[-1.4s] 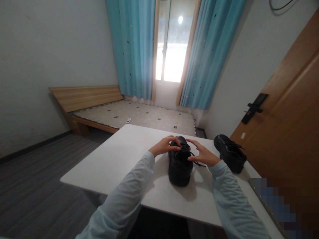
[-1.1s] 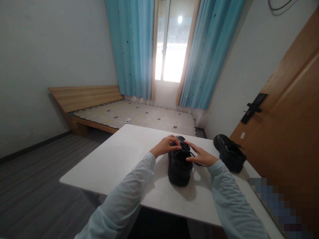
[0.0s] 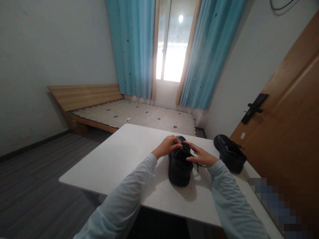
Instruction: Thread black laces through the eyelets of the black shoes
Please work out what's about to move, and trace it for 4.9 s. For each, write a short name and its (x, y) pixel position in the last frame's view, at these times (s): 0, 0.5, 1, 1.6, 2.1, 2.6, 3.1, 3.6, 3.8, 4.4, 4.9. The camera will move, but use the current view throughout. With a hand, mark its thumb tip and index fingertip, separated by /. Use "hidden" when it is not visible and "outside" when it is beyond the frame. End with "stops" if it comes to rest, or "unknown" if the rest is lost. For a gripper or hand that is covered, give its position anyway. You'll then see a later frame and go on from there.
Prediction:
left hand: (182, 146)/(180, 146) (182, 144)/(181, 144) (181, 148)/(179, 144) (174, 142)/(175, 142) (178, 138)/(175, 143) (176, 150)/(175, 147) (174, 141)/(173, 140) (177, 142)/(171, 140) (178, 150)/(176, 141) (176, 143)/(179, 142) (175, 147)/(181, 143)

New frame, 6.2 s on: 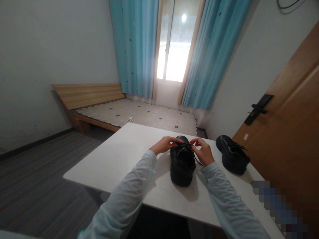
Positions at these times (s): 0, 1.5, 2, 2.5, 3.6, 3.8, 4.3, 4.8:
right hand: (192, 145)/(191, 144) (194, 142)/(195, 145) (194, 141)/(196, 144) (193, 146)/(195, 147) (205, 140)/(208, 140) (208, 138)/(211, 138) (213, 140)/(212, 136) (189, 152)/(188, 140)

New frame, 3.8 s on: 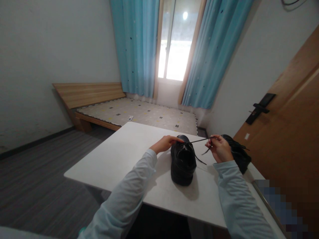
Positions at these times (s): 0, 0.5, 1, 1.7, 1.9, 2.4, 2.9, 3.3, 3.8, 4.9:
black shoelace: (193, 143) (191, 146) (191, 146) (187, 145) (187, 145) (187, 145) (186, 144) (186, 143) (185, 143) (181, 140)
left hand: (175, 142)/(183, 141) (175, 143)/(183, 141) (181, 145)/(182, 143) (181, 143)/(180, 142) (182, 142)/(181, 142) (183, 145)/(182, 142) (182, 140)/(177, 139) (180, 146)/(179, 140) (179, 146)/(178, 141) (171, 132)/(168, 129)
right hand: (209, 137)/(213, 137) (215, 139)/(214, 135) (190, 151)/(189, 139) (187, 156)/(187, 140) (188, 156)/(187, 140) (188, 156)/(187, 140) (188, 156)/(187, 140) (188, 156)/(188, 139) (188, 156)/(191, 139) (188, 156)/(191, 139)

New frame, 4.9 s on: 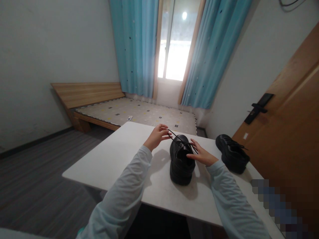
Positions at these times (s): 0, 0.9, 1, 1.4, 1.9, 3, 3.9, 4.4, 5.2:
black shoelace: (179, 139) (178, 138) (178, 138) (178, 137) (178, 138) (187, 143) (189, 143) stops
left hand: (170, 131)/(167, 128) (171, 131)/(168, 128) (171, 130)/(168, 128) (171, 129)/(167, 128) (174, 131)/(173, 133) (179, 143)/(183, 140) (177, 140)/(181, 140) stops
right hand: (186, 155)/(190, 139) (186, 155)/(189, 138) (186, 155)/(189, 138) (186, 155)/(189, 138) (190, 147)/(188, 142) (189, 142)/(191, 145) (191, 144)/(191, 143) (192, 141)/(194, 142) (193, 142)/(194, 141)

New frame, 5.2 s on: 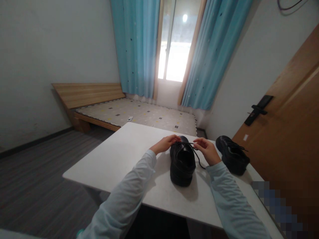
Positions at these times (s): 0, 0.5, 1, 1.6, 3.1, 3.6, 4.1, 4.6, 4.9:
left hand: (178, 140)/(181, 140) (178, 140)/(181, 140) (178, 141)/(181, 140) (177, 141)/(181, 141) (179, 147)/(180, 140) stops
right hand: (193, 144)/(194, 142) (192, 146)/(192, 145) (198, 143)/(200, 144) (204, 140)/(205, 142) (195, 147)/(197, 148) (197, 145)/(200, 146) (201, 143)/(204, 143) (204, 142)/(207, 144) (208, 141)/(210, 142)

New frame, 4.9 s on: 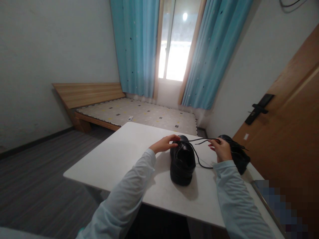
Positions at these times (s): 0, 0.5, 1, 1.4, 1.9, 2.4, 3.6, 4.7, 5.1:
black shoelace: (195, 143) (195, 143) (194, 146) (189, 145) (185, 143) (185, 143) (183, 143) (179, 136) (178, 135)
left hand: (179, 146)/(181, 140) (179, 141)/(180, 140) (178, 141)/(178, 139) (179, 141)/(177, 140) (179, 143)/(178, 143) (179, 139)/(177, 140) (179, 144)/(175, 139) (171, 131)/(169, 131) (170, 129)/(167, 129)
right hand: (209, 140)/(211, 141) (210, 141)/(211, 142) (208, 140)/(210, 140) (190, 148)/(190, 138) (187, 152)/(187, 139) stops

